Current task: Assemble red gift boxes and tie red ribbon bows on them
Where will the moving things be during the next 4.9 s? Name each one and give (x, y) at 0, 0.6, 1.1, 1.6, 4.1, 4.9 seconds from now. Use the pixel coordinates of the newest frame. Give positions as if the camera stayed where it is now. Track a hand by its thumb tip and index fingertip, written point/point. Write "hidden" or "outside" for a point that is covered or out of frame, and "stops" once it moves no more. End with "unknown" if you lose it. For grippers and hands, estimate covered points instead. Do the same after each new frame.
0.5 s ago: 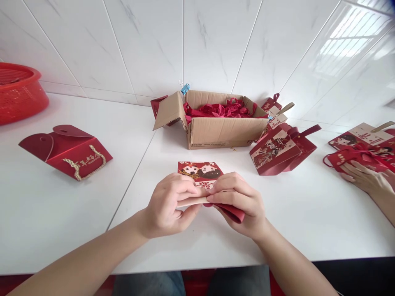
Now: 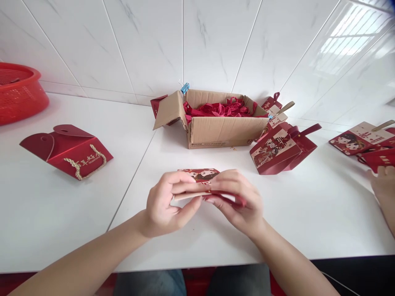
cartoon-printed gift box with red strap: (201, 183) (193, 191) (191, 201) (230, 151) (284, 145) (285, 144)
red gift box with red cord handle: hidden hidden hidden hidden (150, 171) (214, 194)
left hand: (199, 196)/(193, 183) (190, 173)/(183, 156) (189, 174)/(190, 172) (180, 155)/(178, 146) (160, 193)/(136, 174) (100, 148)/(67, 128)
right hand: (210, 200)/(213, 184) (202, 201)/(201, 176) (202, 211)/(197, 184) (231, 162)/(238, 151) (258, 161)/(279, 151) (259, 160)/(279, 150)

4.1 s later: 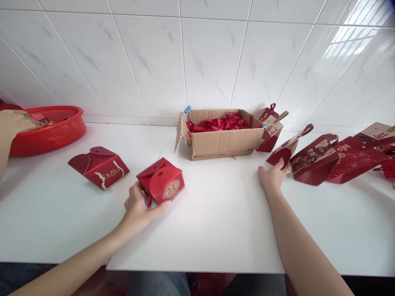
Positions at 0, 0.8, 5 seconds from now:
red gift box with red cord handle: (160, 182) (219, 203) (212, 180)
red gift box with gold rope handle: (101, 169) (106, 168) (162, 168)
left hand: (167, 200)/(148, 184) (122, 163)/(100, 149) unknown
right hand: (260, 168)/(281, 158) (261, 168)/(280, 157) (216, 190)/(222, 155)

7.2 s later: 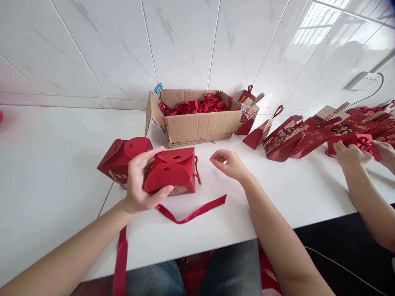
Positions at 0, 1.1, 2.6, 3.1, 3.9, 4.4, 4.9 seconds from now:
red gift box with red cord handle: (172, 172) (183, 178) (194, 185) (192, 183) (194, 189) (194, 191) (193, 192)
red satin ribbon: (168, 215) (240, 167) (229, 185) (226, 179) (221, 184) (222, 181) (216, 181)
left hand: (172, 186)/(156, 153) (186, 191)/(172, 162) (183, 200)/(185, 186) (181, 194)/(184, 173) (187, 204)/(187, 170) (187, 210)/(187, 170) (184, 208)/(184, 170)
right hand: (215, 163)/(212, 164) (272, 141)/(269, 151) (222, 164)/(217, 164) (214, 188)/(209, 191) (214, 173)/(217, 168) (212, 181)/(213, 177) (204, 184)/(202, 186)

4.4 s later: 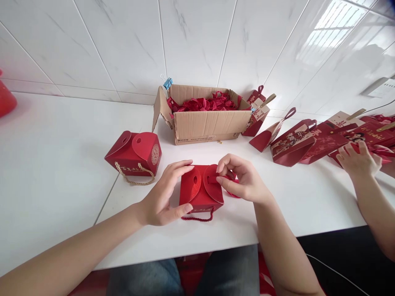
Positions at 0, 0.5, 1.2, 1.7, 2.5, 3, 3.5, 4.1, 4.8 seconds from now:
red gift box with red cord handle: (201, 188) (199, 190) (198, 191) (198, 192) (201, 196) (201, 198) (199, 201) (200, 206) (200, 208)
red satin ribbon: (229, 180) (223, 180) (222, 180) (219, 185) (221, 190) (222, 187) (214, 190) (211, 191) (170, 172)
left hand: (193, 207)/(195, 167) (189, 205)/(192, 167) (188, 207)/(190, 167) (189, 207)/(191, 166) (192, 220)/(195, 174) (191, 215)/(190, 176) (190, 224)/(192, 188) (185, 185)/(187, 194) (120, 148)/(128, 152)
right hand: (219, 180)/(221, 175) (211, 182)/(209, 184) (206, 188)/(208, 187) (199, 192)/(196, 184) (206, 192)/(202, 195) (205, 186)/(205, 186) (198, 191)/(197, 190) (194, 196)/(195, 188) (192, 207)/(191, 181)

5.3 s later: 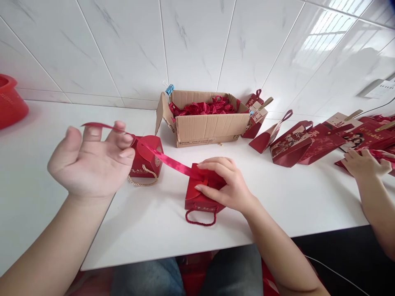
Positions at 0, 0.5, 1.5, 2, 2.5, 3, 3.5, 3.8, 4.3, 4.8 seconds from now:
red gift box with red cord handle: (204, 191) (198, 167) stops
red satin ribbon: (165, 160) (195, 175) (209, 143) (206, 123) (209, 113) (214, 105) (209, 104) (210, 102) stops
left hand: (83, 125)/(102, 130) (186, 189)/(170, 203) (209, 107)/(207, 120) (209, 86)/(208, 101) (213, 84)/(209, 91) (219, 86)/(215, 92) (218, 95)/(211, 92) (216, 101)/(210, 69) (222, 99)/(213, 94) (220, 91)/(210, 102)
right hand: (198, 188)/(199, 170) (232, 212)/(229, 214) (225, 108)/(229, 120) (221, 93)/(216, 96) (232, 83)/(226, 88) (223, 87)/(217, 93) (216, 95)/(208, 109) (215, 90)/(208, 113) (211, 105)/(208, 116) (215, 103)/(215, 123)

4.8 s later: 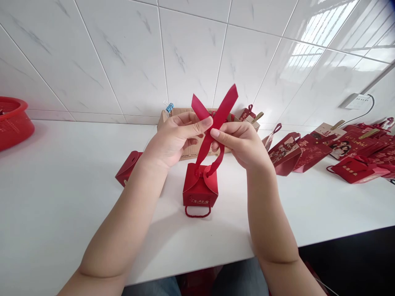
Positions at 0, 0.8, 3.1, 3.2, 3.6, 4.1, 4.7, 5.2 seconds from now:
red gift box with red cord handle: (200, 186) (200, 186) (200, 186) (200, 186) (204, 185) (206, 184) (210, 190) (210, 190)
red satin ribbon: (210, 128) (212, 135) (202, 172) (201, 172) (202, 173) (206, 175) (211, 179) (212, 181)
left hand: (216, 120)/(208, 127) (202, 141)/(206, 148) (143, 162)/(133, 163) (151, 154)/(145, 146) (203, 182)/(199, 171) (206, 182)/(200, 168) (204, 179)/(198, 181) (202, 180)/(193, 184)
right hand: (213, 130)/(214, 145) (216, 122)/(213, 131) (243, 166)/(247, 171) (244, 161)/(245, 161) (218, 176)/(219, 156) (215, 187)/(209, 171) (222, 180)/(221, 181) (224, 181)/(226, 182)

